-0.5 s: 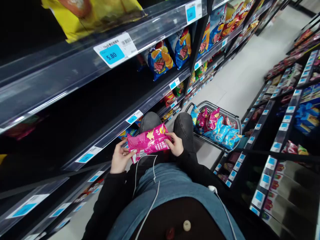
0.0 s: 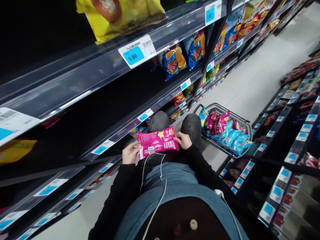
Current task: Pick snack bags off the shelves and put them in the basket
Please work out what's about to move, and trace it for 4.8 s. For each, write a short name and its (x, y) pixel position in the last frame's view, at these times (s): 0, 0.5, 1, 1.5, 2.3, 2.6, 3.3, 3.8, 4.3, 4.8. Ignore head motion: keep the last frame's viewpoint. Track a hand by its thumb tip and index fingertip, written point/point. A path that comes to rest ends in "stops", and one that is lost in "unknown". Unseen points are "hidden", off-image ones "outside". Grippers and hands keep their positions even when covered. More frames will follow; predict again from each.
pink Lay's chip bag: (158, 142) (162, 145) (165, 144) (155, 149) stops
left hand: (142, 146)/(140, 142) (147, 153)/(147, 145) (150, 148)/(147, 147) (141, 156)/(140, 154) (148, 154)/(148, 155) (148, 153)/(151, 151) (165, 147)/(166, 146) (165, 149)/(168, 148) (165, 150)/(170, 148) (160, 150)/(162, 150)
right hand: (174, 138)/(176, 139) (177, 140)/(180, 139) (181, 144)/(182, 142) (170, 145)/(168, 145) (165, 148)/(166, 147) (167, 146)/(169, 146) (171, 146)/(172, 145) (172, 146)/(171, 147) (172, 144)/(174, 143) (169, 145)/(170, 144)

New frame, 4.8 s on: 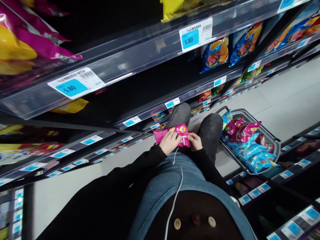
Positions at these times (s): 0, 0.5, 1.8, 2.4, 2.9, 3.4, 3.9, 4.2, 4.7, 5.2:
pink Lay's chip bag: (173, 137) (177, 129) (180, 119) (191, 134) (168, 138) (171, 139) (172, 140) (171, 140) (172, 141) (173, 145)
left hand: (178, 138)/(179, 138) (180, 125)/(180, 115) (166, 114)/(161, 115) (191, 130)/(189, 133) (163, 130)/(160, 137) (158, 132)/(156, 137) (157, 134)/(157, 136) (179, 142)/(182, 134) (182, 140)/(186, 139) (184, 140)/(184, 140)
right hand: (187, 136)/(187, 135) (189, 116)/(186, 118) (206, 134)/(205, 133) (196, 128)/(194, 130) (170, 134)/(172, 132) (184, 138)/(184, 137) (187, 142)/(187, 141) (182, 139)/(182, 139) (185, 142)/(186, 144) (188, 143)/(189, 144)

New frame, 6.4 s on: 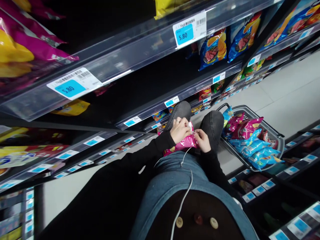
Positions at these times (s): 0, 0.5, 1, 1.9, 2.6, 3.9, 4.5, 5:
pink Lay's chip bag: (181, 141) (181, 136) (180, 137) (180, 137) (179, 137) (179, 136) (178, 136) (208, 146)
left hand: (193, 132)/(187, 133) (187, 133)/(187, 131) (186, 132)/(185, 133) (176, 138)/(176, 136) (169, 140)/(170, 139) (163, 136)/(162, 138) (167, 136)/(166, 135) (201, 127)/(199, 129)
right hand: (194, 133)/(194, 134) (197, 130)/(196, 133) (196, 130)/(197, 133) (197, 130)/(197, 133) (196, 129)/(197, 132) (195, 129)/(195, 133) (199, 128)/(197, 130) (230, 160)/(232, 136)

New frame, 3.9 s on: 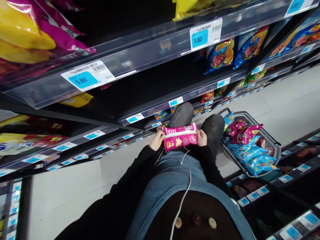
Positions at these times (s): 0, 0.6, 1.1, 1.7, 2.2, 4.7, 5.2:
pink Lay's chip bag: (180, 137) (178, 136) (202, 147) (243, 161) (257, 135) hidden hidden
left hand: (165, 135)/(163, 137) (170, 135)/(167, 134) (206, 129)/(203, 131) (262, 152)/(251, 146) (244, 124)/(240, 116) (200, 132)/(196, 131) (200, 133)/(196, 131)
right hand: (197, 130)/(196, 135) (201, 130)/(198, 132) (231, 163)/(234, 140) (247, 183)/(246, 161) (246, 147)/(258, 142) unknown

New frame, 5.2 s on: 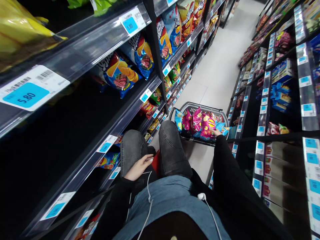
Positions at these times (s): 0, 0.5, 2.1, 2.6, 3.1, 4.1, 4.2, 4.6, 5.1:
pink Lay's chip bag: hidden (221, 113) (196, 123) stops
pink Lay's chip bag: hidden hidden hidden hidden outside (134, 142) (134, 143) (136, 147) (140, 143)
left hand: (154, 159)/(154, 156) (150, 160)/(151, 157) (32, 189)/(3, 195) unknown

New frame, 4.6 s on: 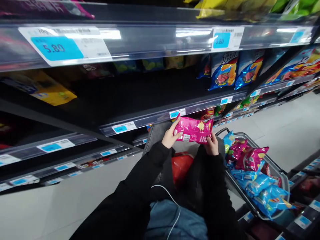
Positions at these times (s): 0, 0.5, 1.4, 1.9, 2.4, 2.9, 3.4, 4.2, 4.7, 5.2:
pink Lay's chip bag: (194, 130) (195, 130) (192, 136) (193, 132) (196, 132) (188, 136) (188, 136) (171, 134) (152, 150) (152, 151)
left hand: (182, 132)/(179, 118) (182, 132)/(180, 119) (196, 121)/(192, 123) (194, 124)/(196, 123) (198, 125)/(202, 123) (190, 128)/(195, 125) (190, 126)/(197, 124) (166, 125)/(167, 126) (128, 157)/(127, 158) (128, 156)/(126, 159)
right hand: (207, 135)/(206, 130) (213, 134)/(211, 135) (200, 124)/(204, 125) (197, 127)/(198, 123) (205, 126)/(203, 127) (193, 129)/(192, 130) (194, 129)/(193, 129) (184, 143)/(184, 137) (175, 145)/(174, 143) unknown

